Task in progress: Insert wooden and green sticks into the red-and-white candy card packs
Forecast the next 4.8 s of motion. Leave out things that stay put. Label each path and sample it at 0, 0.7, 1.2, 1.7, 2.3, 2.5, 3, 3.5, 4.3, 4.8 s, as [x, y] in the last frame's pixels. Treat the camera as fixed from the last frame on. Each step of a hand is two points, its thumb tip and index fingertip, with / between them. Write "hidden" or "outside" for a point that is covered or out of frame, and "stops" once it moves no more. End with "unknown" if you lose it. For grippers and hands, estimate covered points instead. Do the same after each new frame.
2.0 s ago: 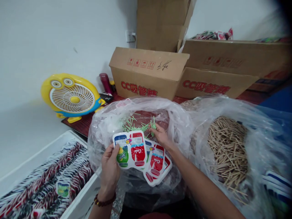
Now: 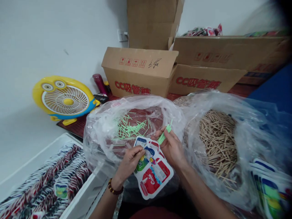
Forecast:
red, green and white candy pack: [154, 172] [156, 161] [153, 148] [151, 142] [151, 142] [151, 144] [150, 148] [152, 152] [150, 155] [152, 157]
bunch of green sticks: [164, 134] [153, 139] hidden hidden hidden hidden hidden hidden hidden hidden
left hand: [145, 151]/[142, 160] [147, 145]/[148, 149] [141, 139]/[142, 138] [143, 141]/[143, 136] [143, 141]/[143, 141] [143, 142]/[143, 142] [142, 145]/[143, 144] [149, 152]/[148, 145] [148, 153]/[149, 150] [149, 156]/[152, 156]
right hand: [164, 130]/[162, 130] [156, 131]/[148, 135] [160, 119]/[156, 121] [158, 135]/[159, 137] [159, 136]/[158, 136] [159, 136]/[162, 138] [160, 140]/[161, 141] [162, 139]/[165, 142] [150, 125]/[149, 120] [147, 126]/[147, 123]

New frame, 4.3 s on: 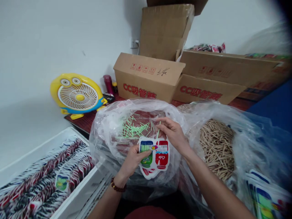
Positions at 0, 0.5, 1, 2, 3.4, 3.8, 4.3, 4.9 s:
red, green and white candy pack: [154, 153] [156, 156] [155, 161] [156, 162] [167, 161] [170, 173] [181, 179] [179, 187]
left hand: [152, 151]/[153, 149] [153, 154]/[155, 154] [153, 155]/[154, 153] [156, 155]/[156, 153] [168, 157]/[165, 151] [182, 166]/[176, 161] [191, 176]/[186, 175] [186, 178]/[179, 181]
right hand: [157, 126]/[156, 121] [154, 126]/[154, 124] [152, 137]/[154, 136] [159, 147]/[158, 147] [170, 152]/[171, 154] [179, 162]/[180, 162] [185, 167]/[189, 172] [218, 147]/[215, 150]

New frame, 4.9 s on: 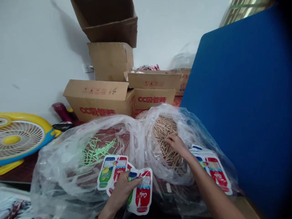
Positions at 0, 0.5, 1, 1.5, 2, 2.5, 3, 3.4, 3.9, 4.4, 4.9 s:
red, green and white candy pack: [138, 190] [134, 185] [131, 184] [135, 184] [138, 187] [146, 187] [149, 188] [155, 184] [165, 180] [167, 177] [164, 168]
bunch of wooden sticks: hidden hidden hidden hidden hidden [173, 154] [172, 158] [176, 152] [181, 151] [176, 153] [169, 158]
left hand: [142, 178]/[139, 185] [138, 174]/[137, 178] [134, 173]/[134, 174] [138, 173]/[136, 176] [141, 176]/[141, 179] [151, 177]/[148, 181] [153, 177]/[152, 181] [158, 174]/[158, 177] [169, 172]/[168, 174] [171, 170]/[169, 170] [168, 164]/[166, 164]
right hand: [166, 139]/[166, 142] [157, 133]/[159, 132] [157, 130]/[158, 128] [165, 133]/[163, 136] [169, 151]/[167, 153] [173, 149]/[169, 151] [172, 155]/[168, 157] [175, 148]/[171, 151] [182, 145]/[181, 143] [174, 154]/[171, 152] [169, 148]/[166, 150]

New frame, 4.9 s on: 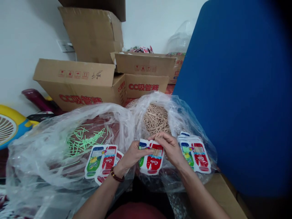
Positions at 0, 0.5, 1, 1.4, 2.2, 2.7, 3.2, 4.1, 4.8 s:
red, green and white candy pack: [151, 156] [145, 155] [142, 153] [138, 148] [139, 147] [159, 148] [193, 153] [176, 142] [176, 142]
bunch of wooden sticks: [156, 146] [149, 151] [146, 151] [144, 141] [144, 142] [168, 143] hidden hidden hidden
left hand: [154, 152]/[153, 152] [147, 151]/[145, 152] [142, 147]/[138, 149] [140, 141]/[138, 143] [140, 144]/[138, 140] [145, 148]/[146, 144] [139, 151]/[141, 150] [94, 158]/[91, 157] [91, 157]/[92, 158]
right hand: [157, 137]/[153, 139] [155, 130]/[153, 131] [156, 131]/[156, 135] [144, 145]/[143, 139] [142, 147]/[142, 141] [167, 148]/[166, 143] [194, 150]/[203, 142] [104, 139]/[103, 140] [95, 138]/[96, 139]

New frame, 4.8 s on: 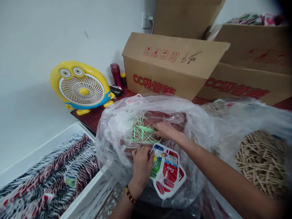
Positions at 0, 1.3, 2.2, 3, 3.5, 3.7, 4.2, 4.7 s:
red, green and white candy pack: [164, 163] [164, 163] [164, 163] [159, 163] [156, 160] [159, 165] [166, 180] [175, 186]
bunch of green sticks: hidden hidden [161, 132] [162, 132] [170, 129] [174, 129] [167, 147] [188, 145]
left hand: [152, 152]/[153, 154] [152, 153]/[153, 154] [150, 152]/[152, 151] [148, 151]/[150, 149] [147, 149]/[148, 147] [151, 150]/[150, 149] [162, 156]/[159, 160] [167, 162]/[166, 168]

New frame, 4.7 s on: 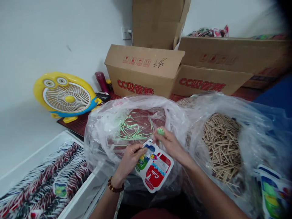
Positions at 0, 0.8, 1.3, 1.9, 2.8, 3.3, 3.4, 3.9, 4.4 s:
red, green and white candy pack: [154, 166] [161, 167] [157, 160] [153, 147] [160, 151] [170, 161] [172, 164] [180, 176] [198, 186]
bunch of green sticks: [161, 131] [158, 142] hidden hidden hidden hidden hidden hidden hidden
left hand: [147, 149]/[148, 154] [152, 150]/[152, 152] [148, 145]/[150, 147] [149, 144]/[150, 141] [156, 148]/[156, 147] [168, 156]/[166, 150] [169, 156]/[167, 151] [182, 168]/[177, 164] [196, 175]/[191, 179]
right hand: [155, 134]/[156, 137] [161, 138]/[156, 135] [153, 138]/[150, 136] [150, 135]/[152, 139] [160, 137]/[160, 139] [166, 143]/[165, 144] [169, 146]/[167, 144] [182, 160]/[182, 161] [201, 163]/[203, 170]

